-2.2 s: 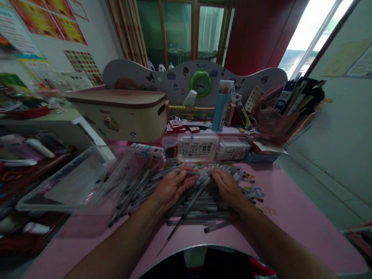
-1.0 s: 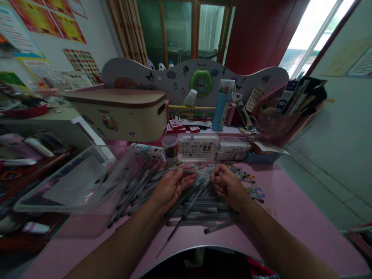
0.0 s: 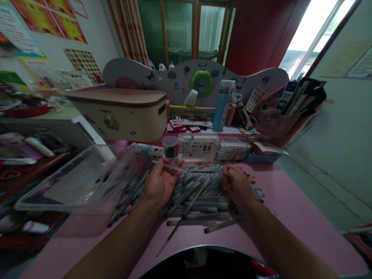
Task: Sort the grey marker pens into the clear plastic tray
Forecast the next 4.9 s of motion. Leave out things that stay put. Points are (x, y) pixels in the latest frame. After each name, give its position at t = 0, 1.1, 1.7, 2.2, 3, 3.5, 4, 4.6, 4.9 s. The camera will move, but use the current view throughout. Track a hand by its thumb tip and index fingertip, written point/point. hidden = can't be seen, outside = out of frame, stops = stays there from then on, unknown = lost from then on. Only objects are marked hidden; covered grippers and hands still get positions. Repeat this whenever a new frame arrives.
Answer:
grey marker pen: (173, 167) (192, 205) (175, 189) (81, 149) hidden hidden hidden hidden hidden
thin pen refill: (203, 171) (201, 210) (174, 184) (94, 144) hidden hidden hidden hidden hidden
left hand: (163, 160)/(168, 162) (195, 180)/(200, 184) (180, 169)/(183, 169) (93, 157)/(92, 159) (178, 227)/(186, 216) (184, 205)/(191, 200) (194, 196)/(190, 195) (184, 180)/(191, 179) (188, 174)/(188, 168)
right hand: (224, 173)/(227, 174) (204, 193)/(197, 190) (215, 180)/(209, 167) (203, 194)/(198, 189) (202, 191)/(196, 190) (204, 186)/(199, 185) (202, 194)/(193, 192) (203, 190)/(197, 189) (206, 184)/(201, 183)

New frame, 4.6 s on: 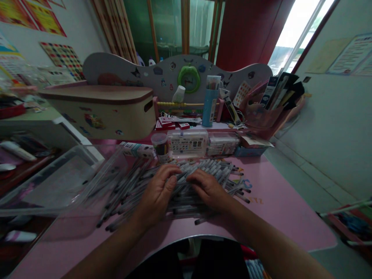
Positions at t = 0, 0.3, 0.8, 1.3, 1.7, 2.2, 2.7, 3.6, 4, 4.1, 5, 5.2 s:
left hand: (173, 176)/(180, 174) (176, 169)/(177, 163) (172, 164)/(178, 166) (178, 176)/(180, 176) (178, 176)/(183, 174) (185, 191)/(182, 192) (183, 189)/(180, 193) (184, 188)/(184, 188) (181, 187)/(183, 181) (180, 185)/(181, 172) (188, 177)/(190, 178) (187, 177)/(188, 177)
right hand: (193, 184)/(187, 183) (196, 179)/(191, 178) (194, 180)/(189, 180) (194, 184)/(194, 188) (195, 182)/(192, 184) (194, 190)/(195, 194) (196, 188)/(196, 191) (194, 185)/(194, 188) (196, 187)/(196, 190) (196, 184)/(195, 188) (191, 185)/(180, 182) (192, 183)/(190, 189)

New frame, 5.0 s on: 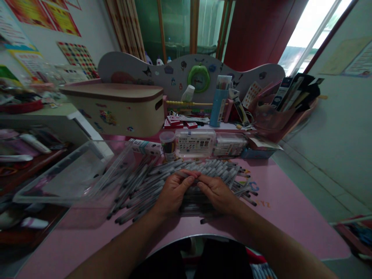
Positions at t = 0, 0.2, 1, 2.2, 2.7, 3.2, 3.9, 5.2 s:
grey marker pen: (192, 177) (193, 176) (190, 175) (174, 194) (186, 189) (193, 199) (193, 202) hidden
left hand: (196, 176)/(197, 177) (194, 175)/(195, 176) (192, 174)/(191, 175) (186, 184)/(195, 176) (187, 168)/(190, 170) (191, 177)/(198, 176) (189, 178)/(197, 179) unknown
right hand: (197, 184)/(187, 181) (199, 183)/(196, 188) (199, 185)/(194, 176) (221, 161)/(223, 164) (204, 178)/(207, 180) (210, 177)/(205, 172) (210, 173)/(202, 164) (211, 184)/(210, 184)

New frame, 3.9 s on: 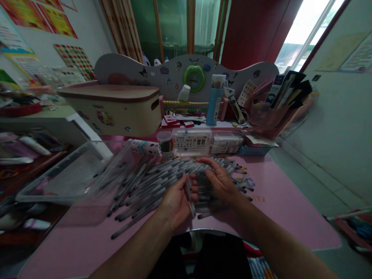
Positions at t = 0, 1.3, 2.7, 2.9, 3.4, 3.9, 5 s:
grey marker pen: hidden hidden (191, 170) (191, 170) (189, 169) (190, 171) (184, 164)
right hand: (206, 170)/(198, 162) (208, 180)/(207, 181) (198, 178)/(188, 168) (198, 178)/(187, 168) (198, 178)/(192, 180) (197, 179)/(189, 172) (208, 163)/(209, 175)

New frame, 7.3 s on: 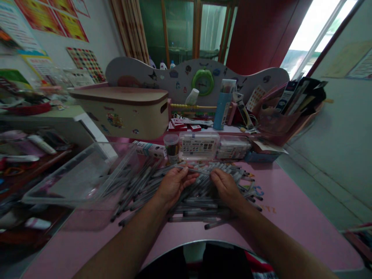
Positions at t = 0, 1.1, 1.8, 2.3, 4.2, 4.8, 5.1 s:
grey marker pen: (191, 170) (159, 161) (193, 195) (194, 195) hidden hidden hidden
thin pen refill: hidden (206, 163) (189, 180) hidden hidden hidden hidden
left hand: (188, 168)/(191, 168) (165, 158)/(166, 157) (195, 177)/(200, 176) (193, 177)/(198, 175) unknown
right hand: (211, 173)/(213, 182) (219, 167)/(223, 176) (213, 181)/(208, 178) (201, 189)/(192, 173) (208, 200)/(209, 200) (210, 188)/(207, 189) (210, 183)/(206, 186)

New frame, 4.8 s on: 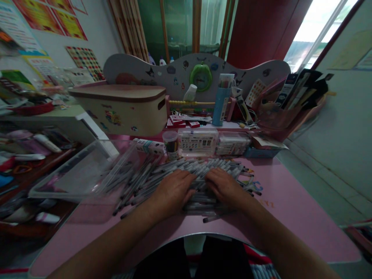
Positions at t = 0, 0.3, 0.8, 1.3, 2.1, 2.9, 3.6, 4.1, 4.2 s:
grey marker pen: hidden (200, 170) (201, 171) (201, 172) (199, 173) (189, 183) (194, 170) (198, 170) (198, 170)
left hand: (191, 189)/(196, 182) (199, 169)/(198, 167) (204, 172)/(207, 174) (202, 170)/(207, 175) (200, 170)/(204, 177) (194, 165)/(194, 162) (197, 170)/(200, 168) (194, 165)/(195, 168) (194, 165)/(195, 167)
right hand: (208, 183)/(206, 185) (208, 179)/(205, 182) (203, 180)/(192, 172) (203, 180)/(193, 176) (203, 180)/(195, 182) (213, 172)/(206, 171) (212, 168)/(216, 179) (212, 169)/(213, 178) (211, 170)/(214, 179)

